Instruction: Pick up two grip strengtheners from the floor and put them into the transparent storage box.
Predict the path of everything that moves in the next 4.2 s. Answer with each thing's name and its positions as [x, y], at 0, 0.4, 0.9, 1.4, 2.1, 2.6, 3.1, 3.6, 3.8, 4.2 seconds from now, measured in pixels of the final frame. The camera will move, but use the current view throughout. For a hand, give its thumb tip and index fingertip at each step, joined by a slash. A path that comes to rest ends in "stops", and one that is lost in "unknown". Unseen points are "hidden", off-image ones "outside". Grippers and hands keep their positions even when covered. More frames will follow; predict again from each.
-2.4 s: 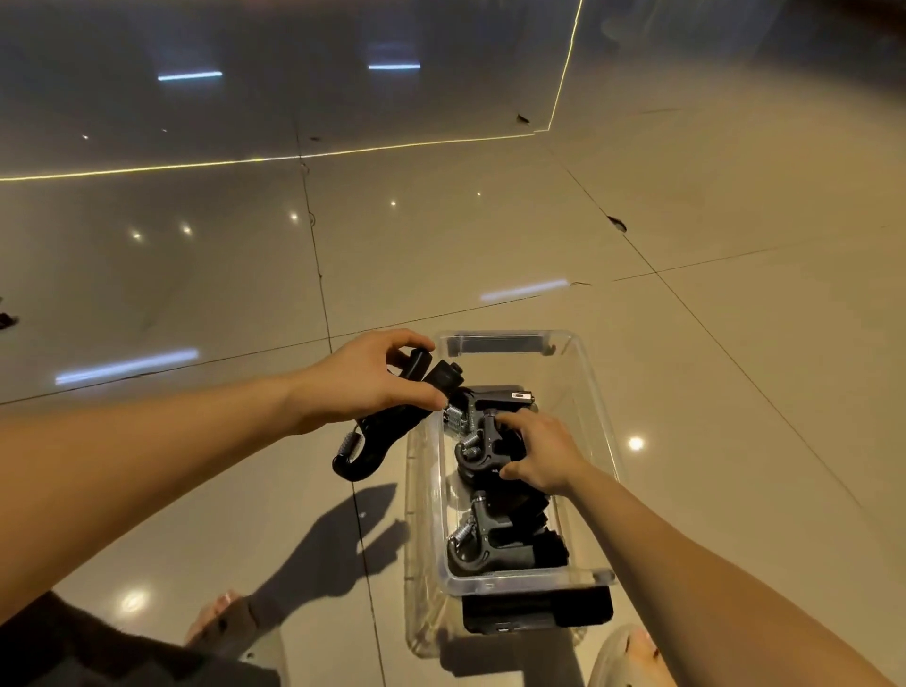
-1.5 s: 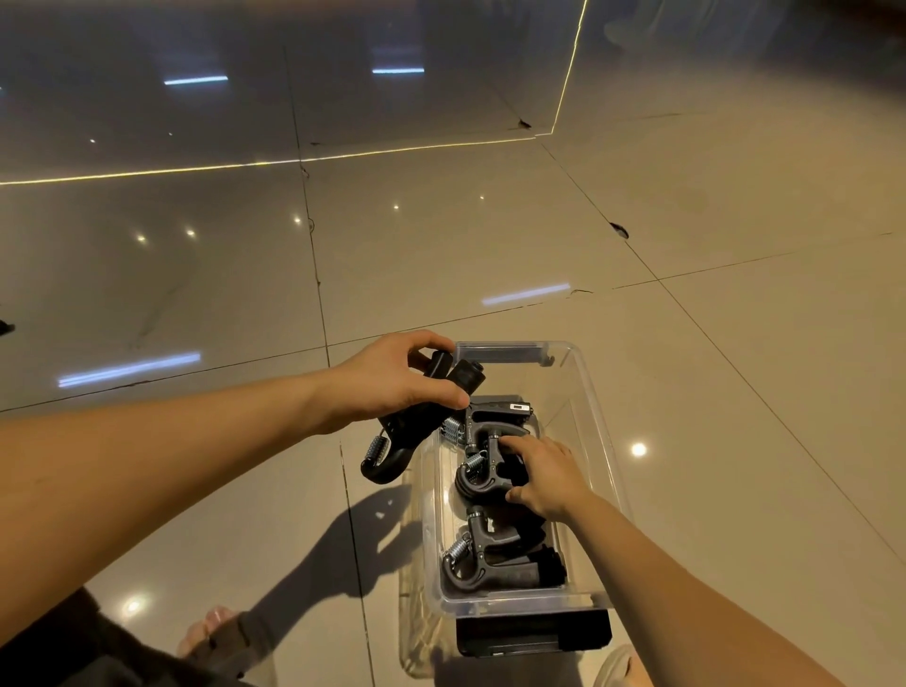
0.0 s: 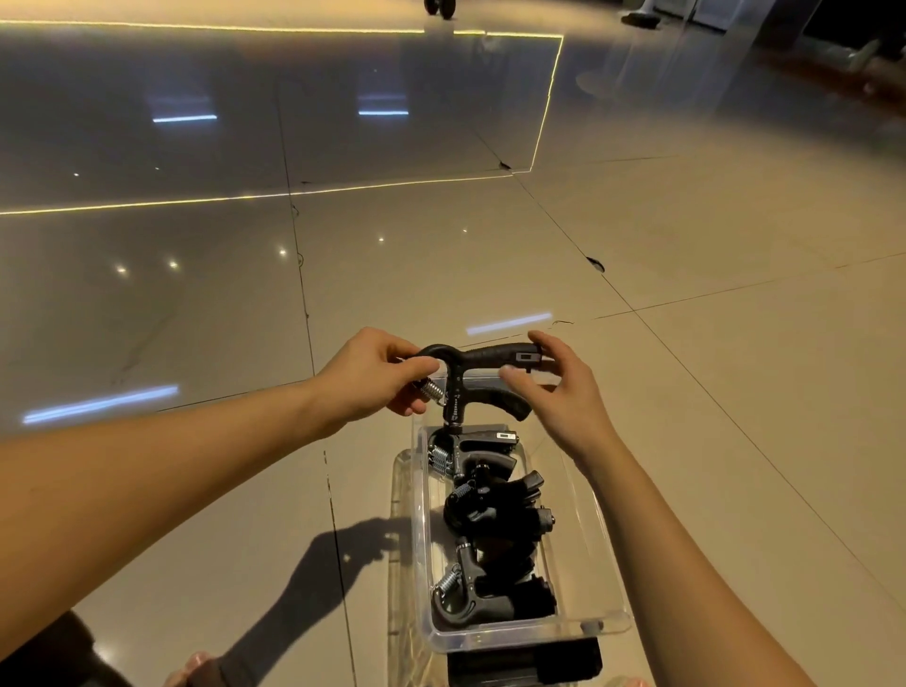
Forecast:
black grip strengthener with counter: [474, 377] [474, 389] [484, 428] [472, 438] [471, 443] [470, 443] [465, 465] [465, 465] hidden hidden
left hand: [432, 363]/[436, 365] [427, 370]/[432, 383] [447, 428]/[425, 370] [443, 472]/[418, 378] [441, 466]/[416, 376] [442, 468]/[417, 377] [308, 433]/[298, 391] outside outside outside
right hand: [504, 369]/[524, 338] [479, 409]/[501, 347] [489, 444]/[512, 403] [476, 451]/[493, 412] [477, 448]/[507, 415] [486, 451]/[509, 418] [451, 378]/[443, 366] outside outside outside

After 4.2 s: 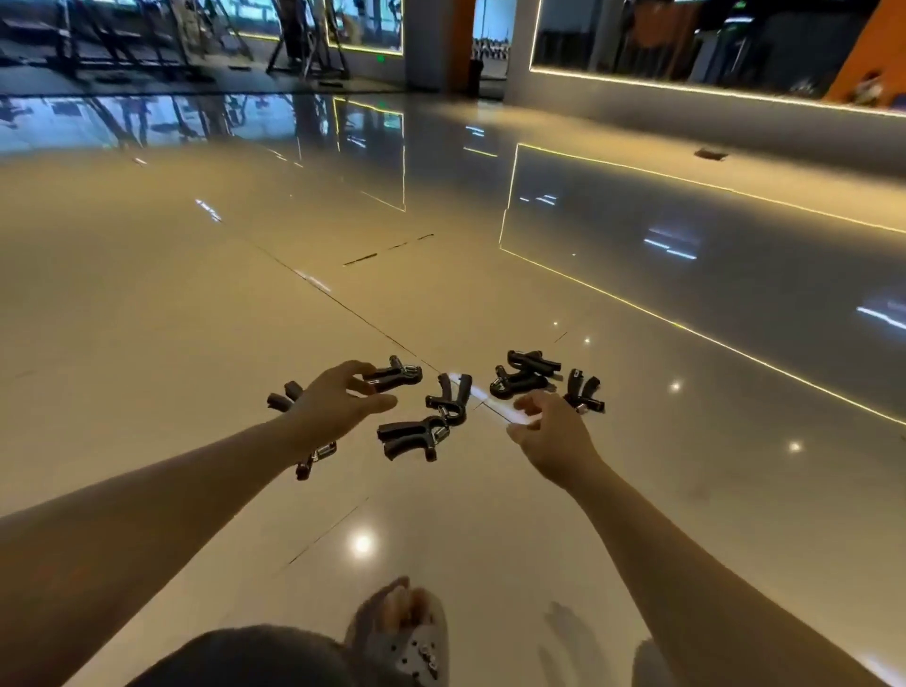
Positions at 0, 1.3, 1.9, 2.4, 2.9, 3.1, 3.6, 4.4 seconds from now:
black grip strengthener: [413, 438] [408, 429] [395, 427] [395, 430] [421, 423] [436, 409] [525, 362] hidden
black grip strengthener: [450, 399] [448, 406] [445, 416] [451, 426] [486, 419] [507, 410] [673, 388] hidden
left hand: [397, 399]/[379, 371] [408, 435]/[390, 401] [402, 436]/[375, 411] [400, 440]/[376, 416] [424, 438]/[404, 410] [440, 427]/[416, 397] [526, 396]/[497, 334] unknown
right hand: [508, 426]/[513, 405] [451, 389]/[466, 378] [453, 425]/[457, 396] [451, 442]/[468, 422] [483, 438]/[502, 418] [503, 432]/[525, 407] [646, 429]/[699, 378] unknown

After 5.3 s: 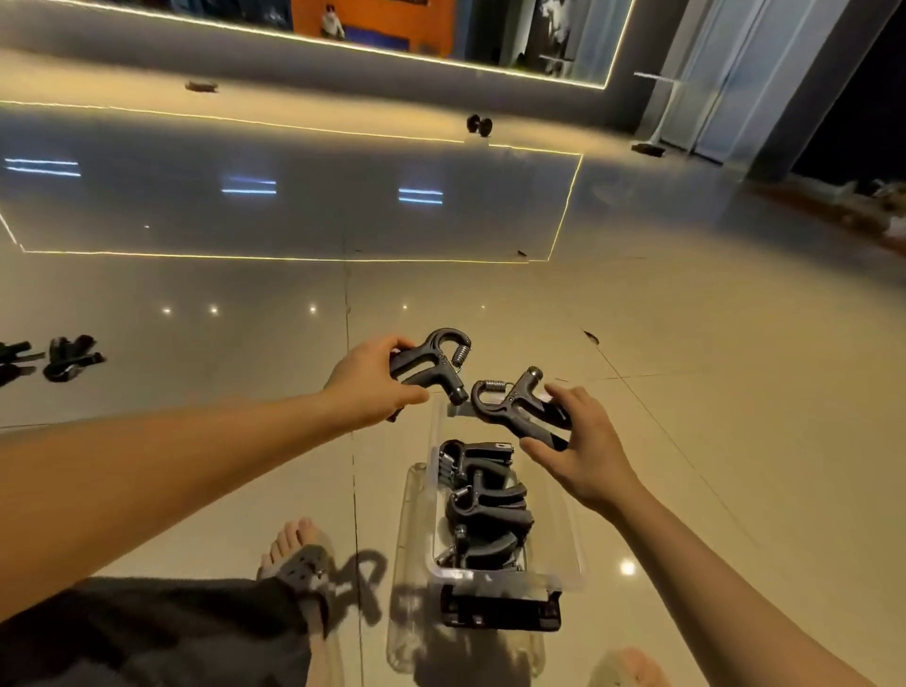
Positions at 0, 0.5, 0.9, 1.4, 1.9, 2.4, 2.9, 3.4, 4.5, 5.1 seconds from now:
black grip strengthener: [429, 365] [455, 400] [463, 434] [473, 438] [471, 442] [475, 425] [490, 462] [485, 438] [480, 494] [480, 497]
black grip strengthener: [521, 408] [483, 486] [473, 530] [471, 556] [470, 555] [477, 558] stops
left hand: [427, 392]/[416, 347] [447, 420]/[445, 383] [454, 447]/[455, 412] [464, 451]/[466, 417] [460, 455]/[463, 420] [474, 442]/[466, 407] [478, 405]/[479, 413] [459, 412]/[460, 416] [441, 458]/[437, 406] [439, 459]/[435, 407]
right hand: [522, 435]/[543, 381] [491, 511]/[493, 469] [483, 552]/[480, 510] [483, 563]/[470, 523] [489, 567]/[472, 529] [498, 450]/[494, 447] [514, 424]/[502, 428] [481, 459]/[494, 423] [488, 512]/[486, 473] [501, 512]/[492, 475]

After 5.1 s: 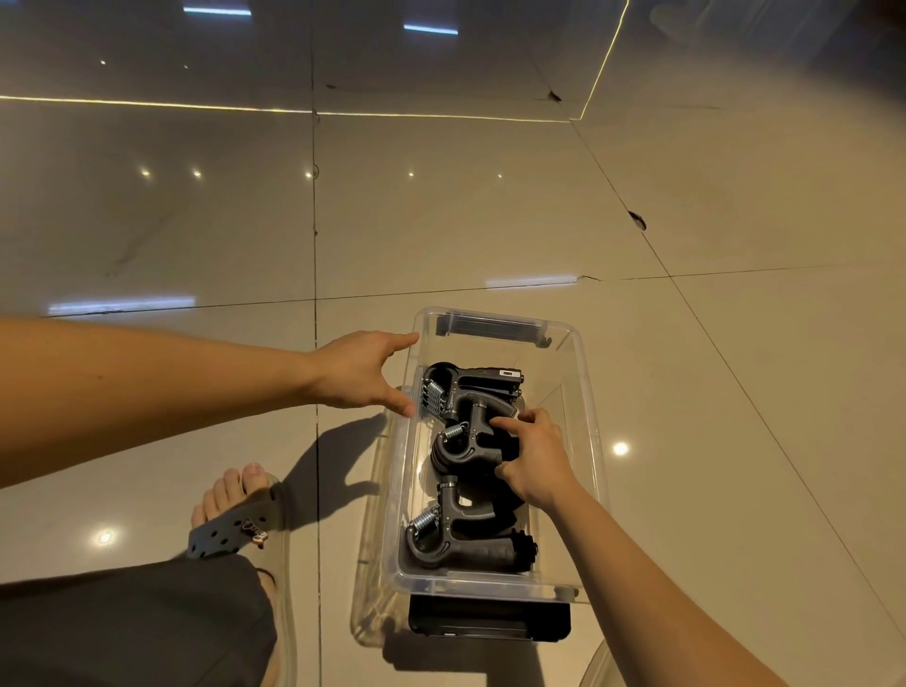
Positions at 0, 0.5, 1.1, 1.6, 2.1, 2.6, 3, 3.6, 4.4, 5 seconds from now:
left hand: [417, 408]/[416, 327] [405, 401]/[404, 326] outside outside outside outside outside outside outside unknown
right hand: [502, 466]/[494, 415] [493, 442]/[504, 391] outside outside outside outside outside outside outside unknown

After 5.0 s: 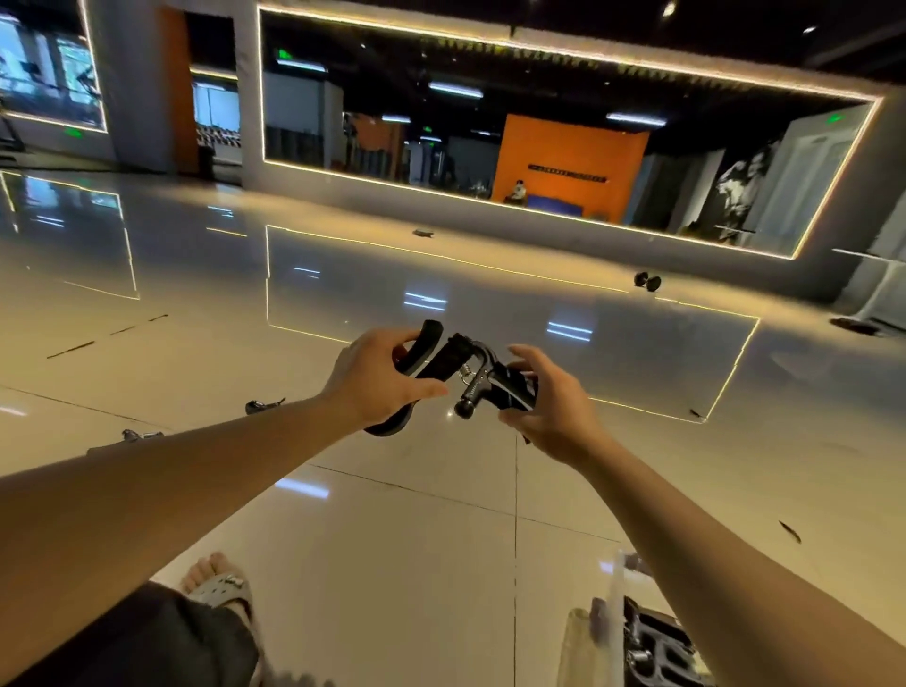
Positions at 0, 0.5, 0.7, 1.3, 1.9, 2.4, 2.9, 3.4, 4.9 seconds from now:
black grip strengthener with counter: [420, 374] [635, 486] [638, 521] [624, 544] [613, 542] [613, 543] [634, 548] [659, 542] [685, 570]
black grip strengthener with counter: [495, 382] [724, 524] [743, 573] [686, 611] [658, 613] [658, 615] [675, 596] stops
left hand: [449, 385]/[430, 330] [676, 508]/[624, 432] [663, 541]/[634, 468] [640, 560]/[632, 517] [624, 562]/[616, 519] [622, 561]/[616, 518] [651, 566]/[641, 535] [669, 554]/[660, 530] [640, 528]/[637, 531]
right hand: [500, 413]/[510, 345] [726, 563]/[726, 481] [759, 611]/[749, 532] [704, 644]/[700, 585] [674, 637]/[665, 597] [677, 631]/[679, 606] [675, 563]/[675, 545] [687, 543]/[689, 530] [691, 601]/[704, 566]

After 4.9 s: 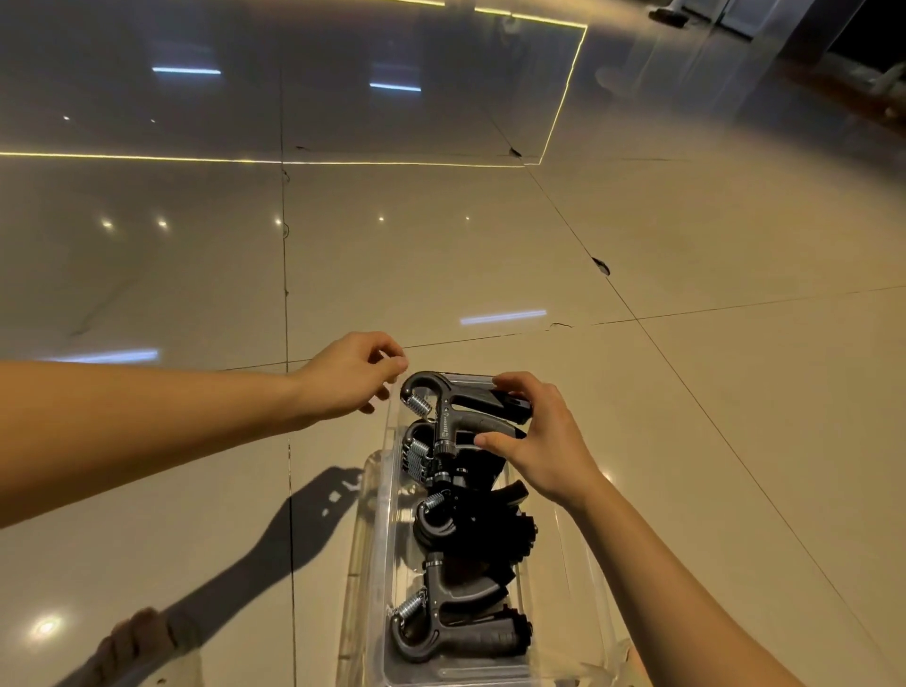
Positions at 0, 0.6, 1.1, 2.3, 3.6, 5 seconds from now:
black grip strengthener with counter: [462, 407] [454, 440] [454, 440] [309, 629] hidden hidden
left hand: [403, 359]/[405, 361] [407, 432]/[400, 364] [406, 435]/[397, 365] outside outside outside
right hand: [476, 437]/[492, 382] [467, 457]/[477, 419] [467, 451]/[507, 403] outside outside outside

